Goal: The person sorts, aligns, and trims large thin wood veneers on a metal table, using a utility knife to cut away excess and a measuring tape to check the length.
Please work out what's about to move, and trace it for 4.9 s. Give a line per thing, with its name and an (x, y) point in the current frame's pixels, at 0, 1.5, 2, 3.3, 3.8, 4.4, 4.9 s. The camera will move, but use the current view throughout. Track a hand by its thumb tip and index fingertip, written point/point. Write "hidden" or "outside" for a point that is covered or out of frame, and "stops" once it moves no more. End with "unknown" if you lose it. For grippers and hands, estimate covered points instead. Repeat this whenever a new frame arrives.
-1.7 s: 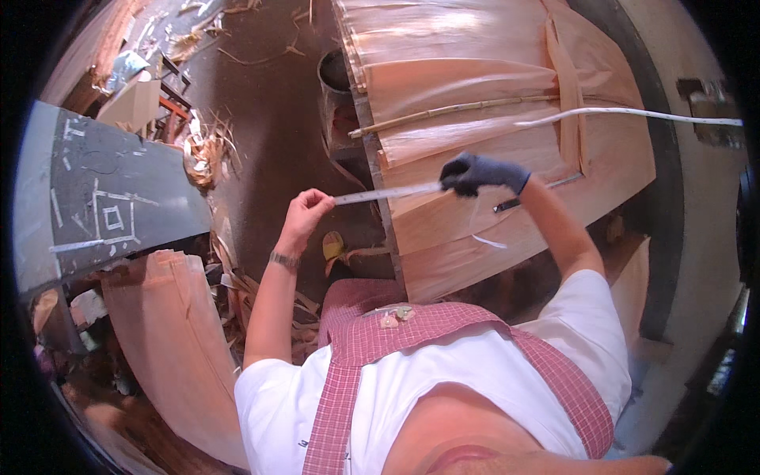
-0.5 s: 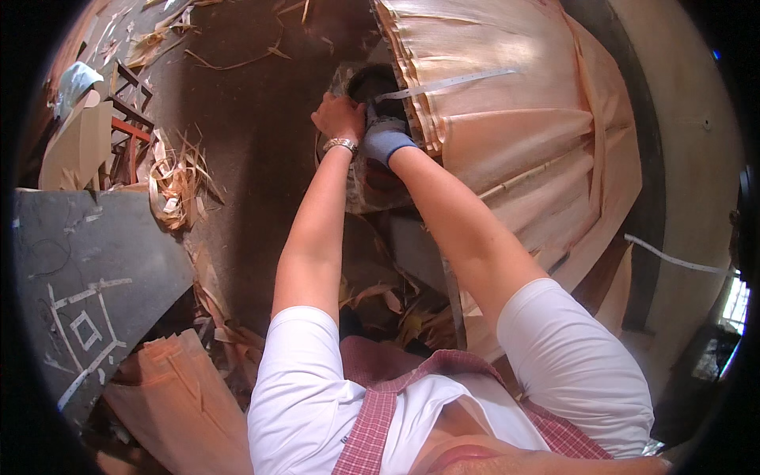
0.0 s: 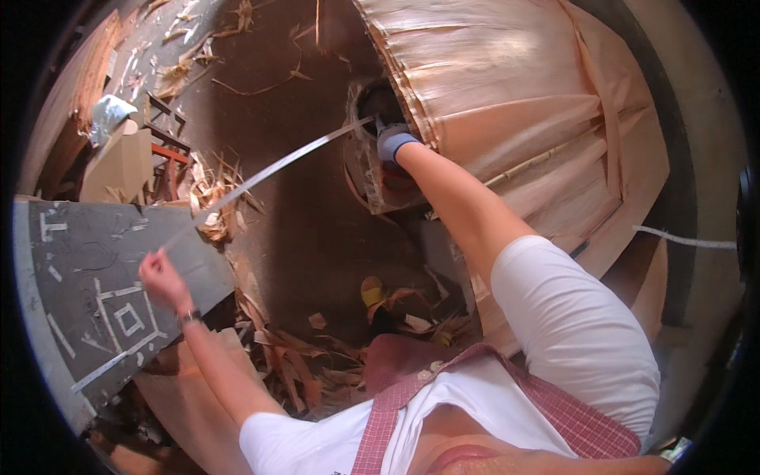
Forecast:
black utility knife: (577, 249) (577, 249) (577, 249) (577, 249) (577, 249) (577, 249) (564, 259)
long white tape strip: (264, 175) (494, 297) (504, 299) (505, 292) stops
short white tape strip: hidden hidden hidden hidden (563, 260) (587, 290) (539, 327)
left hand: (159, 249)/(157, 256) (474, 233)/(467, 224) (482, 251)/(480, 249) (547, 268)/(560, 249) (559, 258)/(568, 235) (563, 276)/(573, 259) (531, 279)/(520, 267)
right hand: (380, 144)/(375, 115) (490, 342)/(481, 343) (490, 340)/(481, 346) (557, 231)/(559, 224) (565, 270)/(564, 268) (592, 293)/(587, 291) (562, 259)/(562, 252)

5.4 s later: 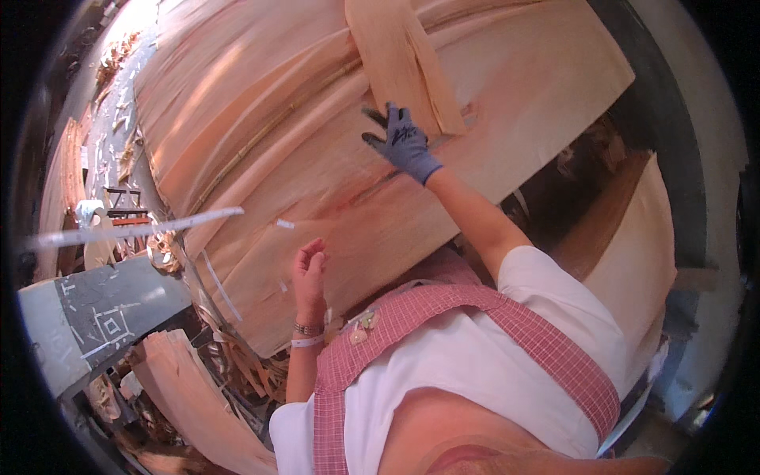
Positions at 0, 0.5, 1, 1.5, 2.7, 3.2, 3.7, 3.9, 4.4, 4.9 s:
black utility knife: (375, 115) (474, 74) (546, 40) (474, 126) (480, 113) (481, 117) (354, 194) (319, 221) (384, 186) (474, 130)
short white tape strip: (309, 342) (375, 146) (398, 94) (397, 241) (375, 256) (380, 258) (390, 248) (390, 249) (392, 247) (381, 257)
narrow wood veneer piece: (400, 59) (444, 27) (460, 18) (407, 129) (400, 139) (395, 156) (386, 149) (384, 151) (384, 155) (398, 154)
left hand: (320, 254)/(320, 242) (380, 53)/(396, 68) (373, 5)/(365, 8) (355, 175)/(345, 182) (325, 211)/(327, 218) (319, 220)/(314, 233) (324, 225)/(304, 222) (316, 228)/(299, 226) (339, 209)/(303, 224) (332, 217)/(295, 231)
right hand: (371, 137)/(371, 115) (493, 80)/(487, 71) (560, 42)/(555, 32) (479, 131)/(462, 100) (483, 116)/(478, 97) (486, 119)/(485, 105) (369, 198)/(365, 189) (339, 219)/(335, 211) (400, 183)/(396, 176) (485, 128)/(480, 122)

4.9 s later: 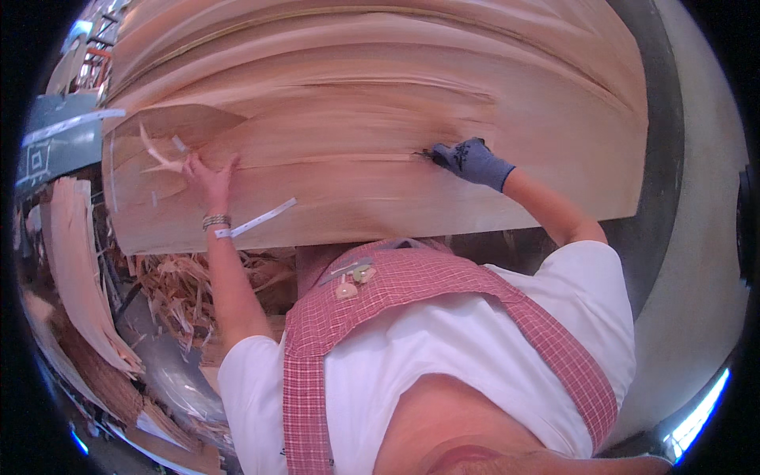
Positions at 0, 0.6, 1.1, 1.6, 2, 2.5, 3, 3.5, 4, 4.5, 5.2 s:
black utility knife: (430, 154) (399, 111) (265, 129) (398, 109) (479, 156) (452, 107) (415, 204) (397, 106) (397, 103) (484, 123) (404, 157)
short white tape strip: (258, 221) (266, 218) (269, 218) (276, 206) (267, 209) (274, 212) (283, 205) (242, 336) (254, 201) (281, 242) (269, 235)
narrow wood veneer piece: (338, 128) (320, 121) (318, 131) (356, 122) (371, 126) (360, 123) (385, 132) (334, 134) (342, 131) (381, 134) (347, 139)
thin veneer offcut strips: hidden hidden hidden hidden hidden hidden (353, 156) (272, 243) (304, 257) (304, 257) hidden
left hand: (234, 156)/(195, 153) (239, 156)/(192, 148) (238, 155)/(188, 141) (296, 141)/(285, 98) (292, 139)/(278, 98) (301, 141)/(280, 115) (306, 132)/(289, 85) (230, 272)/(221, 264) (315, 159)/(313, 128) (308, 162)/(301, 131) (292, 129)/(283, 114)
right hand: (441, 160)/(442, 151) (407, 118)/(406, 115) (275, 131)/(276, 128) (405, 116)/(405, 112) (485, 166)/(486, 159) (452, 118)/(458, 102) (426, 205)/(426, 195) (397, 114)/(405, 116) (395, 113)/(403, 113) (475, 132)/(485, 124) (399, 164)/(389, 160)

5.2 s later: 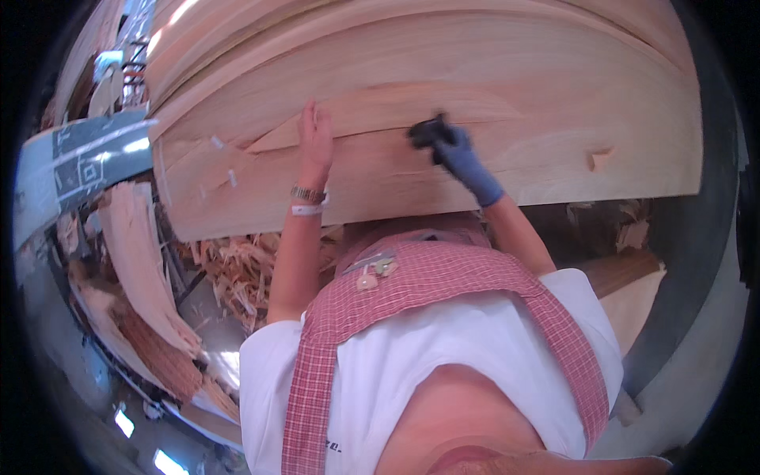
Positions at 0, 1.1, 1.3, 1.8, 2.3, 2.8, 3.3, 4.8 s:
black utility knife: (435, 125) (394, 87) (400, 92) (486, 110) (490, 130) (362, 96) (267, 140) (368, 119)
short white tape strip: (308, 210) (366, 90) (375, 96) (459, 107) (392, 119) (328, 135) (276, 152) hidden
narrow wood veneer piece: (374, 113) (369, 115) (374, 117) (400, 109) (371, 118) stops
left hand: (318, 110)/(312, 98) (364, 122)/(360, 100) (364, 114)/(366, 92) (376, 107)/(379, 84) (457, 146)/(470, 126) (326, 174)/(291, 161) (312, 173)/(273, 161) (317, 139)/(313, 120)
right hand: (430, 132)/(420, 130) (379, 95)/(382, 100) (385, 106)/(386, 113) (465, 120)/(462, 124) (491, 141)/(493, 142) (364, 112)/(367, 111) (278, 148)/(283, 139) (362, 132)/(384, 120)

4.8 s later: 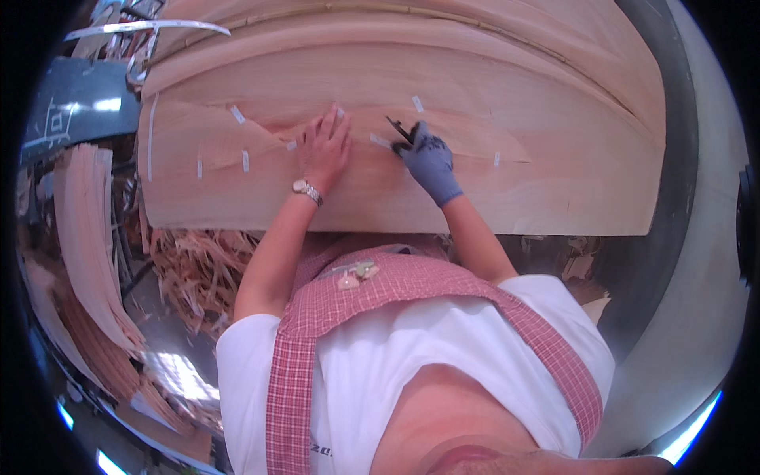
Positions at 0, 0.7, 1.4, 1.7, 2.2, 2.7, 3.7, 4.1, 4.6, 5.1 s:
black utility knife: (400, 129) (295, 198) (227, 217) (206, 222) (182, 196) (175, 131) (178, 147) (169, 268) (211, 417) (263, 460)
long bamboo stick: (416, 11) (416, 11) (389, 181) (316, 167) (295, 128) (253, 112) hidden hidden hidden hidden
large wood veneer sheets: (410, 77) (410, 77) (410, 77) (392, 113) (377, 80) (416, 71) (415, 113) (414, 130) (401, 261) (396, 341)
left hand: (348, 137)/(349, 116) (167, 61)/(162, 43) (183, 55)/(190, 33) outside outside (237, 92)/(244, 91) (111, 147)/(127, 151) (131, 192)/(142, 192) (165, 272)/(174, 269) (235, 284)/(253, 279)
right hand: (393, 141)/(414, 134) (282, 200)/(282, 197) (233, 237)/(234, 211) (201, 229)/(215, 221) (181, 182)/(184, 181) (172, 121)/(173, 120) (166, 133)/(174, 130) (157, 253)/(169, 246) (206, 412)/(208, 405) (260, 457)/(265, 452)

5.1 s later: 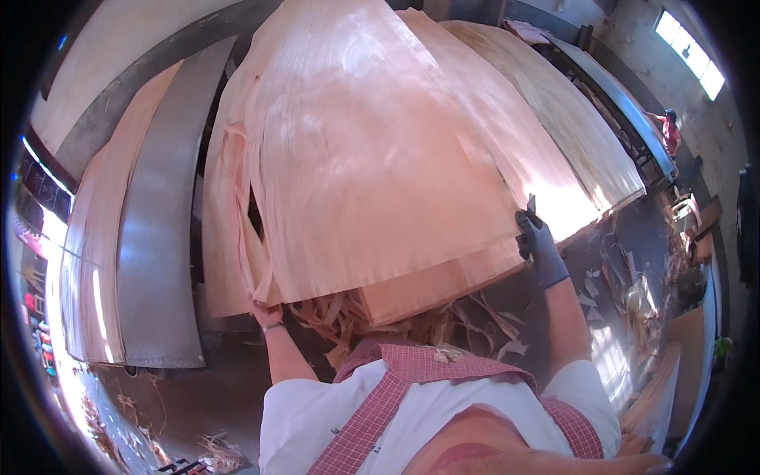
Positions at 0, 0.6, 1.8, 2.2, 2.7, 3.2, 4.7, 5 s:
black utility knife: (531, 207) (590, 178) (579, 215) (575, 217) (574, 217) (576, 224) (610, 201) (563, 119)
long bamboo stick: hidden hidden hidden hidden hidden hidden (574, 136) (536, 80)
large wood veneer sheets: (362, 160) (456, 134) (475, 154) (467, 163) (462, 216) (470, 227) (476, 158) (478, 151)
left hand: (247, 294)/(255, 284) (338, 247)/(345, 238) (412, 280)/(402, 280) (415, 282)/(404, 281) (403, 298)/(402, 300) (391, 305)/(393, 306) (396, 300)/(400, 302) (396, 321)/(398, 320)
right hand: (519, 213)/(518, 212) (585, 181)/(585, 188) (575, 214)/(578, 212) (571, 215)/(572, 212) (571, 219)/(571, 211) (572, 231)/(573, 218) (606, 199)/(610, 202) (561, 119)/(565, 121)

